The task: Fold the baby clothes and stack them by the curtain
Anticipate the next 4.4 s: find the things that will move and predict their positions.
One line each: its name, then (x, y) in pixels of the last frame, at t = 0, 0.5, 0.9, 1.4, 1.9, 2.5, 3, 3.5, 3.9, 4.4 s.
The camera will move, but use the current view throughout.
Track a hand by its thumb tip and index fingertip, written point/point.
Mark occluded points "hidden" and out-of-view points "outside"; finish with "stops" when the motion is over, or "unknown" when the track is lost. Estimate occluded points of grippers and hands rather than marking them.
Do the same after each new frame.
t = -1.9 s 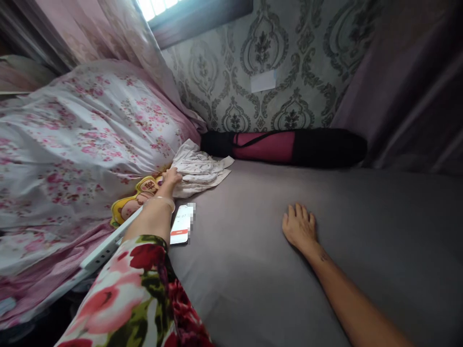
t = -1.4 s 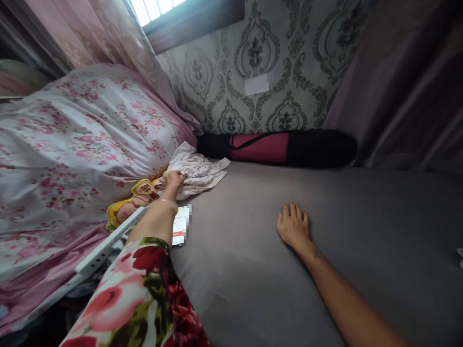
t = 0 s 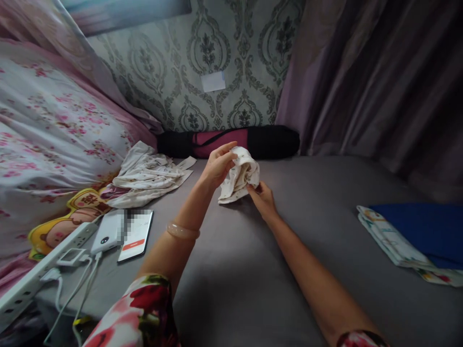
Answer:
white patterned long-sleeved baby shirt: (240, 175) (261, 190) (267, 208) (261, 211) (269, 207) (271, 207) (264, 203) (263, 202) (262, 199) (245, 185)
left hand: (237, 156)/(239, 142) (238, 167)/(236, 168) (245, 182)/(242, 185) (248, 180)/(248, 186) (254, 202)/(251, 197) (245, 201)/(246, 205) (236, 176)/(234, 181) (239, 180)/(235, 184) (236, 174)/(237, 179) (204, 149)/(203, 150)
right hand: (248, 184)/(249, 183) (276, 171)/(272, 172) (282, 196)/(284, 201) (266, 194)/(260, 190) (277, 188)/(275, 190) (279, 186)/(278, 189) (283, 184)/(284, 185) (284, 182)/(284, 186) (283, 175)/(279, 179) (292, 150)/(288, 158)

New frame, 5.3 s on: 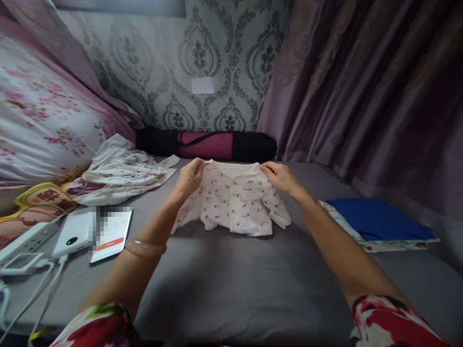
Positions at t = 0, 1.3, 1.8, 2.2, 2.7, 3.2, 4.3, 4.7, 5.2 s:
white patterned long-sleeved baby shirt: (233, 199) (235, 148) (235, 177) (237, 166) (238, 177) (241, 189) (238, 171) (238, 187) (231, 230)
left hand: (206, 164)/(207, 169) (203, 123)/(202, 126) (215, 138)/(214, 140) (212, 133)/(211, 134) (214, 148)/(209, 153) (217, 155)/(215, 159) (212, 137)/(213, 139) (190, 147)/(193, 137) (211, 185)/(210, 188)
right hand: (261, 167)/(257, 170) (272, 133)/(269, 138) (270, 137)/(267, 142) (271, 137)/(269, 141) (268, 150)/(270, 156) (266, 163)/(266, 165) (272, 142)/(269, 146) (289, 152)/(281, 152) (255, 188)/(255, 190)

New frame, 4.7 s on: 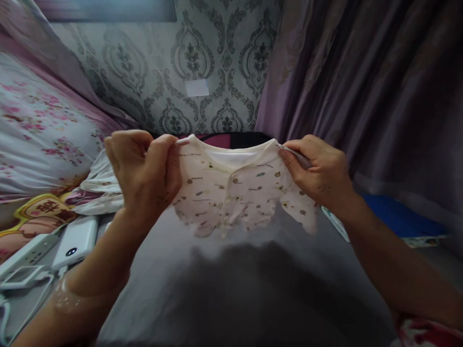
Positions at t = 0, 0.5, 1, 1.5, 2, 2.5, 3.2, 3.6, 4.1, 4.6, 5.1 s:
white patterned long-sleeved baby shirt: (231, 191) (231, 233) (231, 219) (231, 207) (231, 207) (231, 207) (226, 202) stops
left hand: (179, 153)/(182, 142) (209, 188)/(209, 190) (211, 184)/(211, 184) (213, 177)/(212, 178) (224, 184)/(221, 180) (225, 188)/(220, 181) (253, 189)/(256, 186) (257, 190)/(256, 185) (258, 191)/(257, 184) stops
right hand: (282, 152)/(275, 152) (254, 189)/(254, 191) (251, 186)/(252, 187) (249, 178)/(250, 179) (239, 184)/(242, 178) (243, 178)/(243, 174) (273, 204)/(275, 200) (289, 188)/(279, 186) (297, 198)/(295, 197) (293, 185)/(294, 186) (301, 190)/(301, 191)

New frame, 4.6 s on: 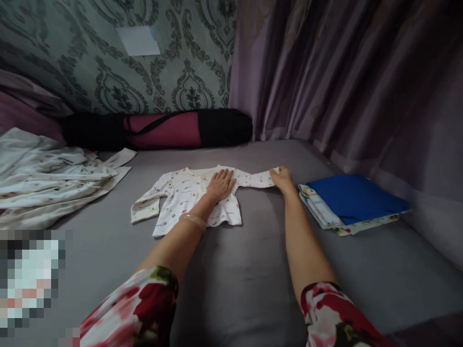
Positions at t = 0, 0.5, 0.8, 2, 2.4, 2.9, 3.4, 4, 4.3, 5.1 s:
white patterned long-sleeved baby shirt: (197, 197) (197, 197) (198, 197) (199, 198) (199, 198) (199, 198) (192, 200) (187, 199) (188, 198) (197, 197)
left hand: (234, 180)/(232, 172) (236, 181)/(231, 172) (237, 181)/(232, 172) (236, 180)/(232, 173) (188, 183)/(186, 177) (144, 196)/(138, 194) unknown
right hand: (271, 171)/(273, 171) (279, 176)/(279, 175) (274, 172)/(275, 170) (267, 180)/(270, 173) (258, 177)/(261, 173) (209, 174)/(217, 167) (193, 174)/(193, 171) (148, 185)/(154, 188) (143, 177)/(146, 183) (168, 182)/(173, 174)

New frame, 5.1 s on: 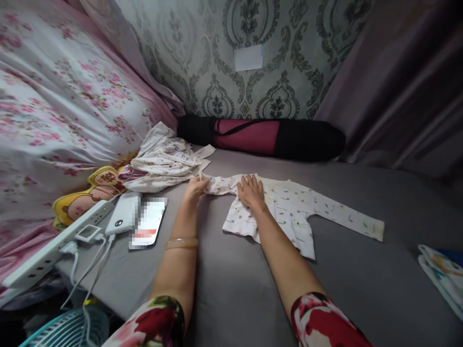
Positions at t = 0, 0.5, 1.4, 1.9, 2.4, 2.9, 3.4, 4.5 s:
left hand: (212, 180)/(210, 181) (200, 179)/(199, 182) (239, 187)/(240, 182) (208, 185)/(209, 179) (206, 183)/(203, 184) (210, 193)/(207, 194) (235, 219)/(228, 219) (237, 222)/(240, 212)

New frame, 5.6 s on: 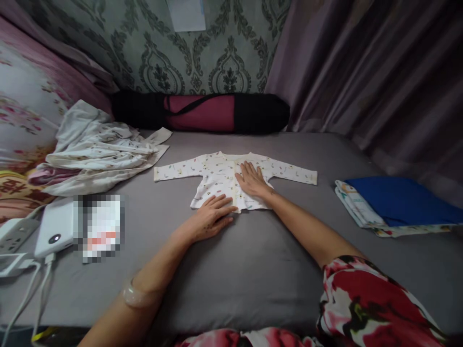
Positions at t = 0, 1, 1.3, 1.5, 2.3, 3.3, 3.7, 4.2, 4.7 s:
left hand: (231, 219)/(239, 209) (211, 200)/(214, 201) (208, 204)/(212, 205) (204, 202)/(206, 207) (197, 195)/(202, 193) (271, 186)/(266, 176) (280, 196)/(272, 181) (297, 224)/(282, 202) (276, 184)/(277, 182)
right hand: (237, 174)/(241, 165) (223, 181)/(223, 181) (217, 176)/(224, 164) (212, 182)/(219, 169) (212, 239)/(203, 239) (282, 171)/(273, 170) (282, 172)/(273, 172) (284, 173)/(275, 172) (311, 174)/(312, 173)

